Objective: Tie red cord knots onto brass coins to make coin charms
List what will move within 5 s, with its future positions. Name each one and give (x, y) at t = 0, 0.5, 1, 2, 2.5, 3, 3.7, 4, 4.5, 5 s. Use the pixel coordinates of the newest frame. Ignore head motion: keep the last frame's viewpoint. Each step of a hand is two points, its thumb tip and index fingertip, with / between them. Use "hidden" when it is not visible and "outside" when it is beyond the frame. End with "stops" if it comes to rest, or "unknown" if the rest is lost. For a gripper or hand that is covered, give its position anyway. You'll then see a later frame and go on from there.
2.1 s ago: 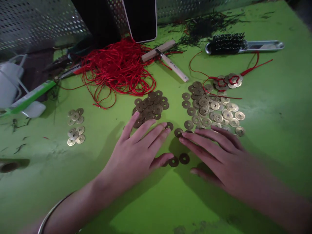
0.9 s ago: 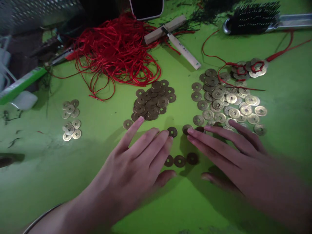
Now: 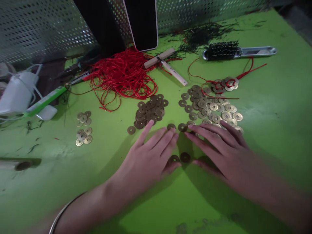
brass coin with a hole: (182, 127) (182, 127) (181, 116) stops
brass coin with a hole: (171, 127) (172, 133) (181, 130) (185, 130) (184, 130) (186, 130) (185, 128) (185, 126) (186, 127) (189, 122)
brass coin with a hole: hidden hidden hidden (171, 133) (171, 134) (179, 132) (182, 138) (185, 136) stops
left hand: (180, 161)/(178, 135) (178, 169)/(174, 139) (188, 172)/(182, 139) (175, 160)/(175, 136) (176, 162)/(175, 138) (187, 168)/(182, 139) (189, 176)/(183, 147) (169, 142)/(167, 124) (177, 164)/(174, 140) (178, 168)/(176, 144)

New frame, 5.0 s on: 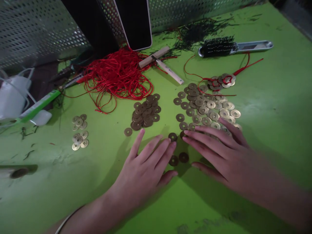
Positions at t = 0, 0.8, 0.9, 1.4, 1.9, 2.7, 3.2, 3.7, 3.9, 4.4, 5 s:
brass coin with a hole: (173, 137) (173, 136) (174, 136) (175, 135) (174, 133) (175, 138) (184, 128) stops
brass coin with a hole: hidden hidden hidden hidden hidden hidden hidden (171, 133) (171, 136) (173, 138) (180, 136)
left hand: (176, 169)/(174, 145) (179, 172)/(175, 141) (178, 170)/(172, 140) (181, 171)/(175, 142) (178, 167)/(173, 139) (172, 160)/(170, 137) (158, 141)/(154, 120) (175, 164)/(172, 137) (174, 169)/(171, 142) (176, 172)/(176, 149) (169, 156)/(168, 135)
right hand: (192, 162)/(184, 139) (195, 158)/(187, 137) (195, 160)/(187, 137) (191, 164)/(185, 138) (187, 173)/(176, 147) (188, 173)/(179, 150) (190, 165)/(183, 144) (189, 166)/(184, 144) (190, 168)/(183, 145) (190, 166)/(182, 140) (196, 157)/(191, 135)

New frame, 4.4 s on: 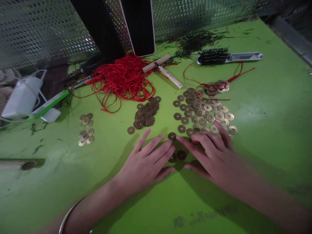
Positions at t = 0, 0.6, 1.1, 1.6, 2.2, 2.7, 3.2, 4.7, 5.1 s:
brass coin with a hole: (172, 136) (178, 135) (184, 124) hidden hidden hidden hidden hidden hidden
brass coin with a hole: hidden hidden hidden (161, 117) (168, 127) (173, 132) (170, 132) (168, 131) (163, 131)
left hand: (175, 168)/(175, 147) (168, 153)/(168, 134) (170, 128)/(165, 108) (175, 149)/(171, 126) (177, 162)/(172, 138) (175, 162)/(171, 140) (171, 158)/(172, 138) (170, 160)/(166, 137) (171, 161)/(165, 135)
right hand: (187, 162)/(181, 139) (193, 155)/(189, 135) (186, 164)/(184, 128) (189, 153)/(190, 120) (184, 153)/(183, 120) (186, 163)/(180, 132) (192, 162)/(188, 125) (187, 164)/(179, 137) (190, 159)/(184, 133)

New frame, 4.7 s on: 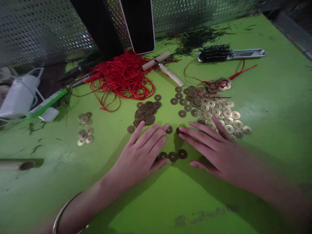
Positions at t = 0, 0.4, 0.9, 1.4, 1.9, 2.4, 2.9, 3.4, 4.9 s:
brass coin with a hole: (179, 131) (181, 132) (180, 131) (182, 132) (187, 126) (192, 120) (189, 123) stops
brass coin with a hole: hidden hidden hidden hidden hidden hidden (169, 129) (174, 134) (177, 133)
left hand: (171, 159)/(166, 135) (171, 160)/(166, 134) (170, 160)/(167, 135) (172, 163)/(170, 138) (183, 161)/(180, 134) (168, 128)/(165, 107) (171, 155)/(174, 137) (174, 158)/(173, 140) (175, 159)/(175, 139)
right hand: (188, 163)/(179, 136) (191, 158)/(184, 131) (190, 163)/(181, 135) (191, 162)/(184, 135) (188, 161)/(182, 132) (195, 146)/(194, 121) (189, 152)/(185, 128) (186, 160)/(178, 138) (188, 158)/(182, 135)

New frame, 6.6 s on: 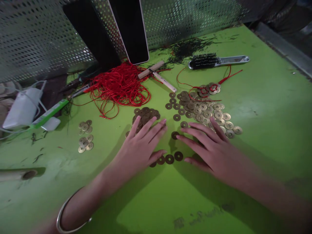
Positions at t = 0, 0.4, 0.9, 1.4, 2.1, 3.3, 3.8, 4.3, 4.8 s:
brass coin with a hole: (175, 135) (179, 132) (182, 128) (182, 128) (182, 128) hidden hidden hidden hidden
brass coin with a hole: hidden (164, 129) (171, 134) (172, 135) (174, 133) (180, 127) stops
left hand: (168, 150)/(168, 127) (166, 151)/(169, 132) (171, 158)/(172, 137) (170, 158)/(172, 140) (165, 146)/(165, 127) (166, 149)/(167, 136) (166, 149)/(168, 137) (165, 150)/(167, 142) (166, 144)/(163, 124)
right hand: (184, 158)/(178, 138) (188, 154)/(182, 135) (190, 153)/(184, 133) (186, 160)/(178, 140) (183, 164)/(175, 140) (183, 158)/(176, 135) (184, 158)/(177, 135) (182, 161)/(175, 138) (182, 165)/(173, 144)

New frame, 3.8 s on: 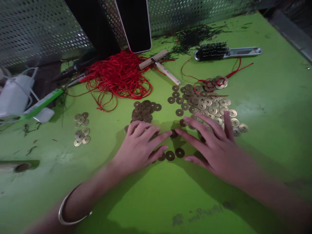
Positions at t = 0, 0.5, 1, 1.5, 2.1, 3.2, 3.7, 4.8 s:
brass coin with a hole: (174, 133) (171, 134) (171, 135) (183, 120) stops
brass coin with a hole: hidden hidden hidden (169, 124) (173, 127) (173, 131) (175, 126) (174, 129)
left hand: (166, 145)/(169, 133) (166, 146)/(168, 138) (167, 140)/(164, 118) (168, 144)/(171, 128) (168, 147)/(170, 136) (171, 151)/(176, 139) (170, 147)/(174, 130) (168, 145)/(171, 134)
right hand: (185, 155)/(178, 131) (183, 158)/(176, 134) (183, 162)/(174, 141) (193, 144)/(187, 126) (187, 152)/(181, 129) (185, 159)/(179, 131) (185, 161)/(181, 129) (183, 160)/(178, 133)

